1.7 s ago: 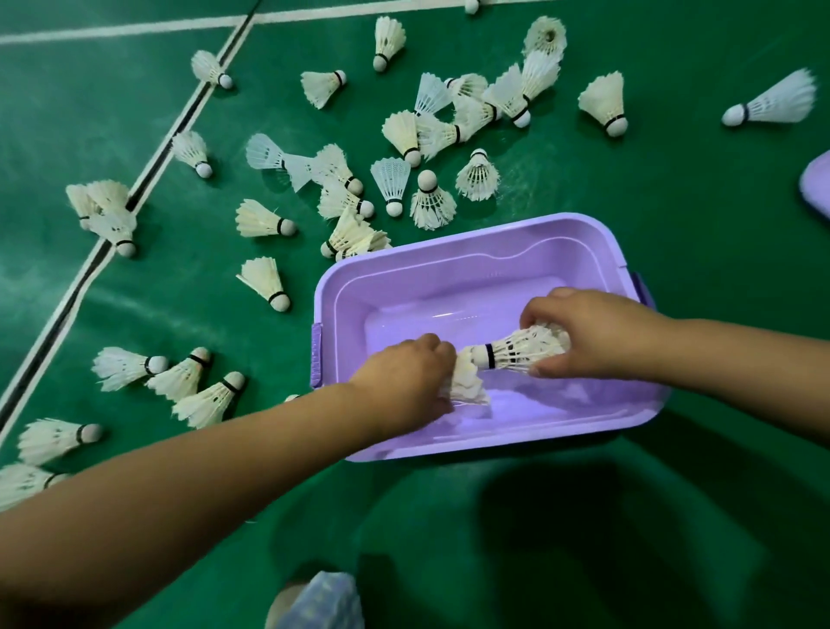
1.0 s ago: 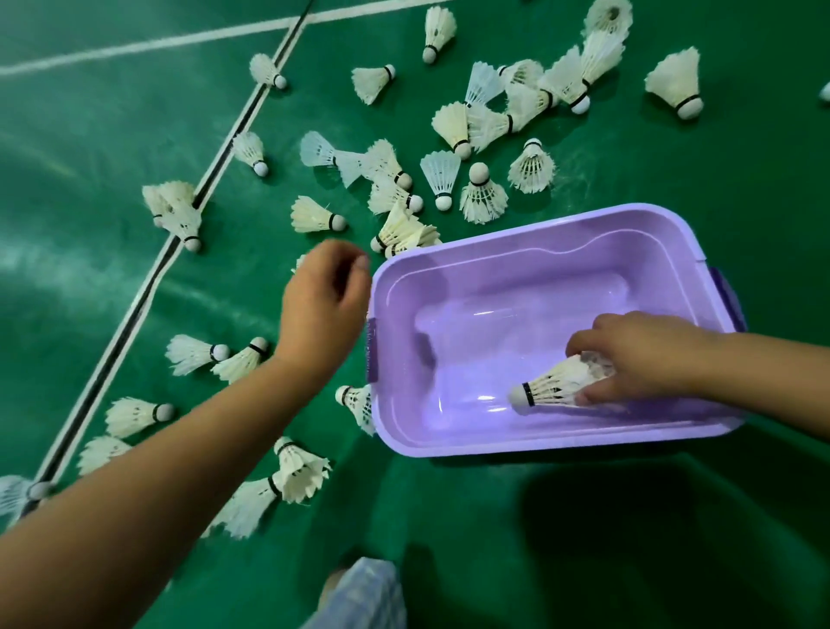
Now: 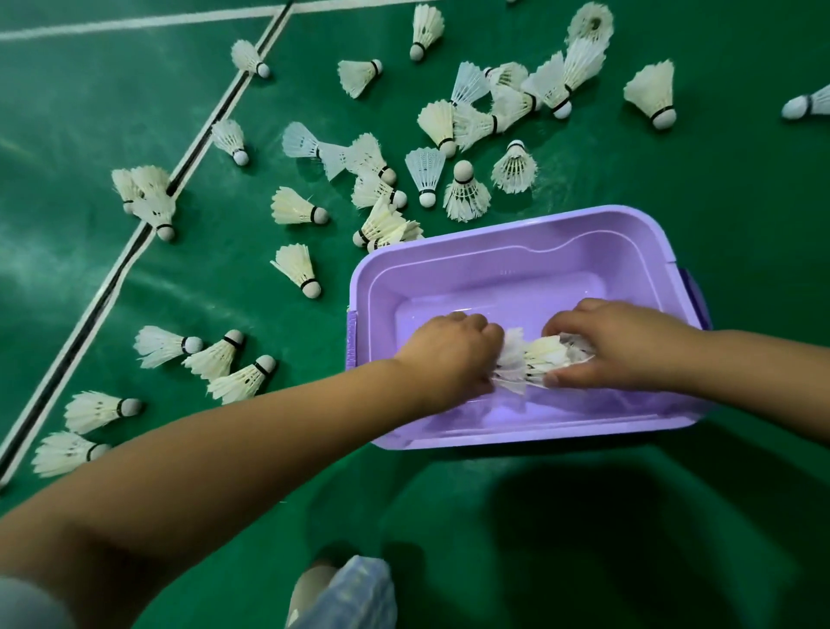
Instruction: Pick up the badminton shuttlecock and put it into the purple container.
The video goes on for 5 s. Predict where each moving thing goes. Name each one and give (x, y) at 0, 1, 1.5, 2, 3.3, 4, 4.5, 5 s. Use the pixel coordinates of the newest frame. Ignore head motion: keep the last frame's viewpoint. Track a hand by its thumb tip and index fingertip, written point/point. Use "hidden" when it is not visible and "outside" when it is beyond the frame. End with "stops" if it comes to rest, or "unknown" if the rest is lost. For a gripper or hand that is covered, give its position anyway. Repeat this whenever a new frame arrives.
purple plastic container: (525, 328) (525, 328) (525, 328) (525, 328) (525, 328) (525, 328) (552, 331) (551, 346)
stack of nested white shuttlecocks: (560, 354) (572, 370) (560, 356) (559, 362) (543, 388) (558, 372) (599, 379) (316, 191)
white feather shuttlecock: (537, 359) (548, 379) (539, 359) (540, 363) (529, 391) (544, 372) (564, 387) (331, 170)
white feather shuttlecock: (510, 361) (512, 388) (502, 363) (526, 362) (513, 394) (531, 369) (541, 397) (345, 151)
white feather shuttlecock: (276, 464) (276, 464) (254, 290) (512, 362) (492, 401) (517, 368) (521, 404) (358, 144)
white feather shuttlecock: (243, 381) (246, 374) (248, 377) (250, 379) (282, 289) (495, 365) (504, 407) (442, 275)
left hand: (494, 373)/(488, 336) (231, 379)/(246, 347) (278, 325)/(249, 305) (494, 369)/(486, 340) (303, 302)/(276, 267) (488, 383)/(470, 349) (509, 422)/(493, 384) (533, 231)/(541, 131)
right hand: (544, 379)/(536, 333) (553, 424)/(508, 357) (522, 389)/(505, 335) (538, 388)/(519, 336) (501, 408)/(482, 366) (534, 386)/(523, 339) (649, 280)/(672, 204) (575, 234)/(540, 222)

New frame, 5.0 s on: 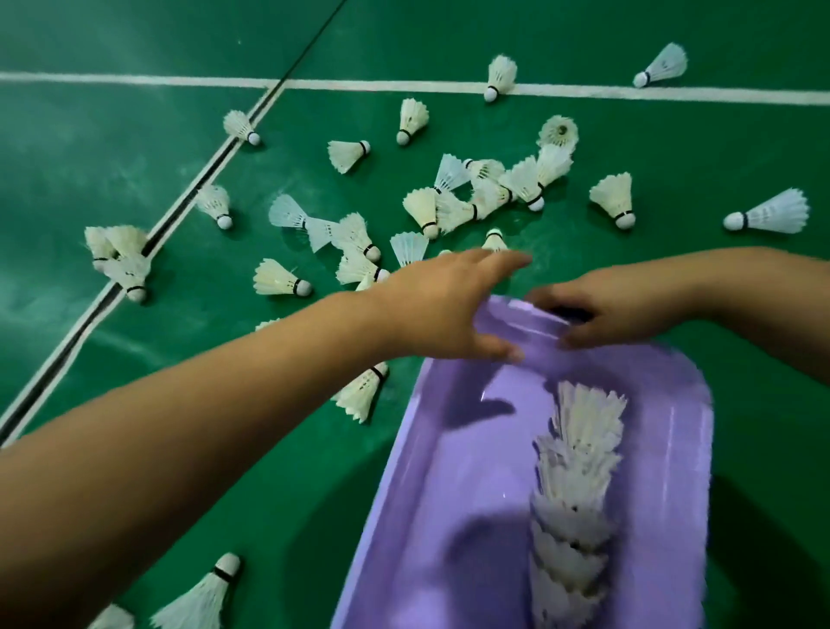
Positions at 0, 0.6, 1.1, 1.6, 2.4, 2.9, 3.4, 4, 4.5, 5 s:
purple plastic container: (538, 480) (295, 272) (303, 185) (278, 198) (286, 202) (194, 267) (248, 251) (258, 252) (295, 237) (294, 243)
white feather shuttlecock: (422, 349) (361, 210) stops
white feather shuttlecock: (279, 279) (362, 280) (435, 282) (255, 103) (261, 317) (201, 291) stops
white feather shuttlecock: (382, 320) (382, 320) (382, 320) (382, 320) (382, 320) (382, 320) (383, 341) (292, 246) (324, 334) (309, 316)
left hand: (516, 351)/(523, 254) (165, 272)/(167, 253) (209, 293)/(212, 301) (236, 316)/(246, 285) (241, 338)/(255, 302) (160, 393)/(166, 358) (191, 394)/(202, 362) (217, 385)/(223, 344) (245, 378)/(257, 339) (239, 379)/(255, 349)
right hand: (555, 349)/(522, 333) (389, 76)/(404, 95) (441, 286)/(424, 288) (262, 101)/(243, 87) (281, 309)/(257, 298) (303, 244)/(319, 245) (389, 330)/(364, 335) (318, 244)/(301, 226) (326, 304)/(304, 311) (335, 325)/(326, 302)

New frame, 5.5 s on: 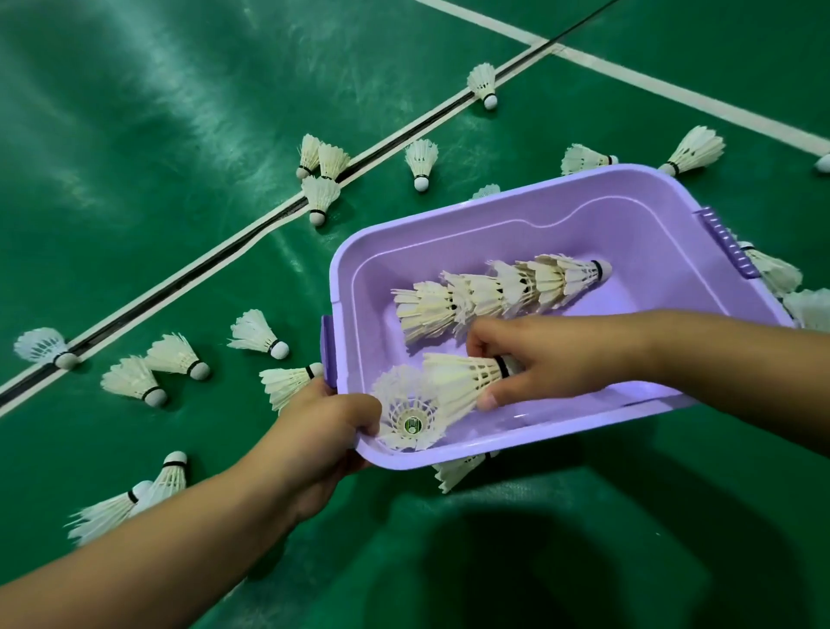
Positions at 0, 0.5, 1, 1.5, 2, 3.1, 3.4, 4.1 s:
purple plastic container: (545, 311) (594, 340) (602, 351) (581, 339) (595, 328) (597, 353) (571, 361) (545, 361)
white feather shuttlecock: (407, 409) (453, 419) (513, 405) (513, 405) (445, 359) (474, 417) (456, 412) (456, 412)
white feather shuttlecock: (464, 381) (552, 400) (646, 420) (537, 410) hidden hidden hidden (592, 346)
left hand: (376, 432)/(401, 386) (418, 423)/(421, 374) (434, 423)/(437, 383) (409, 437)/(426, 377) (430, 430)/(434, 366) (422, 450)/(439, 395) (412, 454)/(422, 398) (405, 451)/(414, 386)
right hand: (477, 402)/(471, 362) (462, 440)/(420, 359) (531, 420)/(550, 398) (495, 431)/(527, 400) (424, 406)/(469, 366) (487, 414)/(486, 386) (596, 425)/(577, 376) (587, 365)/(604, 323)

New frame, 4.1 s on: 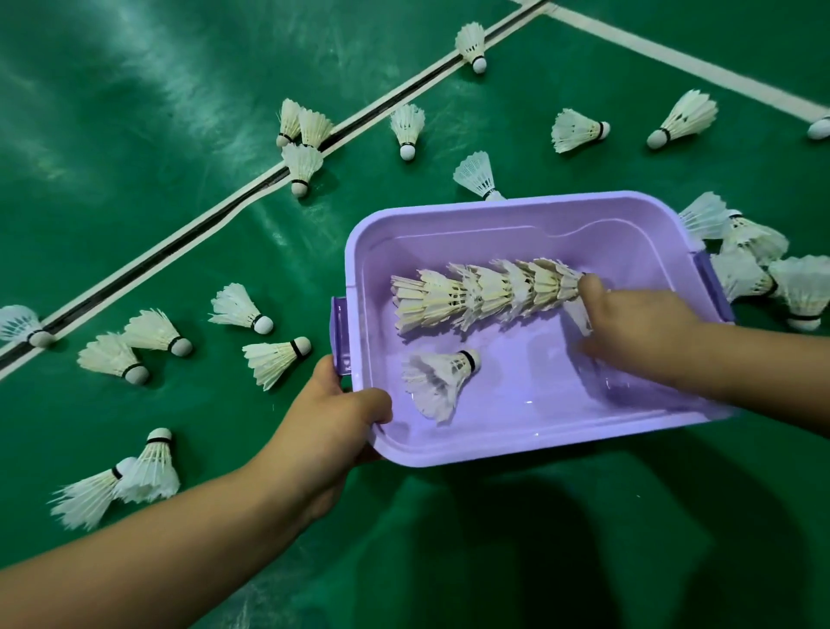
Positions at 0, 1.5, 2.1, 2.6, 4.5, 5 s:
purple plastic container: (532, 327) (589, 335) (599, 361) (618, 318) (329, 284) (305, 315)
white feather shuttlecock: (438, 380) (438, 380) (437, 405) (469, 386) (268, 394) (268, 394)
white feather shuttlecock: (580, 315) (514, 411) (474, 403) (489, 390) (318, 370) (318, 370)
left hand: (390, 418)/(400, 355) (419, 424)/(420, 366) (427, 420)/(422, 367) (444, 391)/(443, 341) (188, 441)/(219, 407) (167, 457)/(169, 397)
right hand: (574, 334)/(592, 291) (529, 434)/(489, 391) (456, 438)/(420, 379) (475, 404)/(470, 343) unknown

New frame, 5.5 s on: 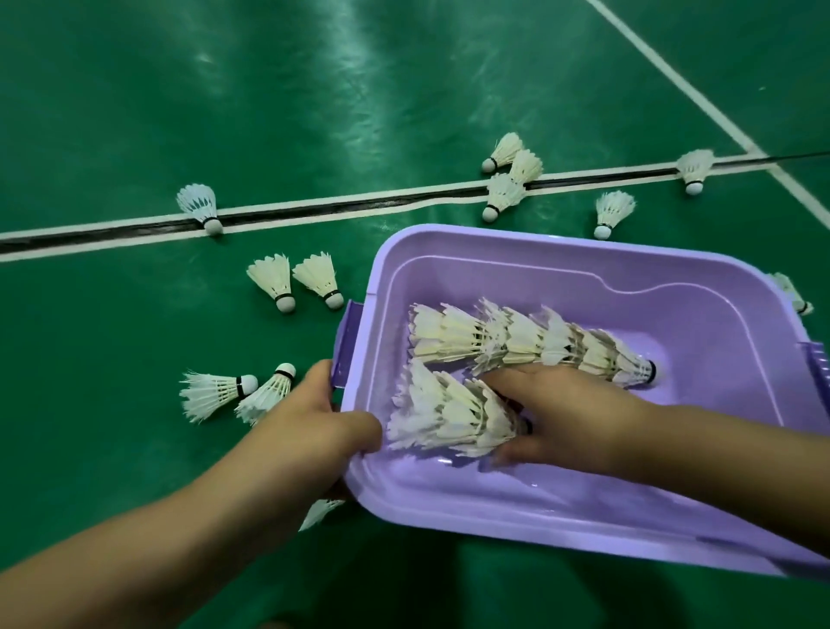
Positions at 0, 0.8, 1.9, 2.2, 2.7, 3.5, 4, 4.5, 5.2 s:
purple plastic container: (584, 396) (74, 217) (228, 298) (256, 307) (265, 310) (276, 311) (125, 289) (174, 303) (231, 306)
white feather shuttlecock: (418, 409) (418, 409) (418, 409) (418, 409) (418, 409) (239, 415) (140, 420) stops
white feather shuttlecock: (454, 415) (454, 415) (454, 415) (454, 415) (454, 415) (268, 396) (66, 393) stops
white feather shuttlecock: (493, 420) (193, 397) (193, 397) (193, 397) (193, 397) (276, 378) (175, 384) stops
white feather shuttlecock: (266, 394) (266, 394) (335, 345) (310, 379) (288, 382) (251, 363) stops
white feather shuttlecock: (326, 493) (326, 493) (326, 493) (326, 493) (326, 493) (326, 493) (326, 493) (268, 373) (342, 347)
left hand: (379, 437)/(391, 378) outside (45, 453)/(95, 387) (100, 446)/(109, 386) (108, 449)/(100, 390) (120, 438)/(108, 374) outside (16, 448)/outside (73, 448)/(78, 390)
right hand: (477, 456)/(478, 395) (301, 381)/(253, 355) (354, 362)/(324, 337) (318, 407)/(310, 369) (288, 385)/(262, 346) (282, 398)/(237, 353) (177, 421)/(235, 410) (242, 437)/(229, 381) (350, 345)/(305, 318)

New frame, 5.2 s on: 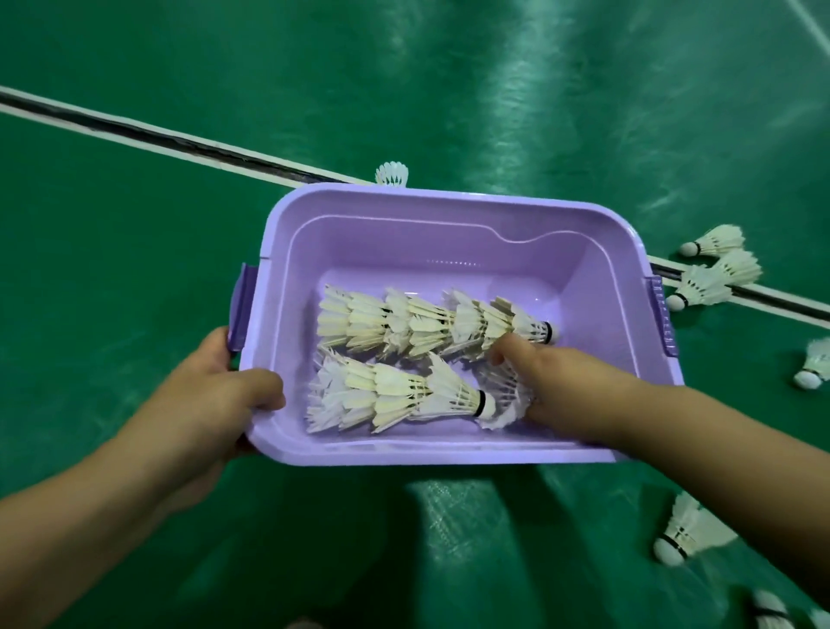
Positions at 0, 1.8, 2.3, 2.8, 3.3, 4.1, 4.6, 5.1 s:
purple plastic container: (456, 324) (443, 314) (398, 337) (267, 283) (183, 231) (508, 410) (553, 433) (597, 456)
white feather shuttlecock: (506, 393) (536, 470) stops
white feather shuttlecock: hidden (672, 323) (475, 394) (375, 323) stops
frayed white feather shuttlecock: hidden hidden hidden hidden (348, 375) (374, 307) (357, 303) (357, 303)
white feather shuttlecock: (691, 529) (691, 529) (691, 529) (691, 529) (691, 529) (691, 529) (691, 529) outside
left hand: (289, 401)/(299, 341) (282, 394)/(291, 338) (250, 398)/(250, 347) (132, 357)/(133, 314) (64, 349)/(57, 327) (312, 439)/(331, 374) unknown
right hand: (521, 398)/(484, 349) (607, 440)/(613, 300) (518, 374)/(463, 363) (395, 276)/(371, 240) (337, 390)/(340, 338) (410, 343)/(408, 304) (720, 467)/(711, 422) (804, 552)/outside

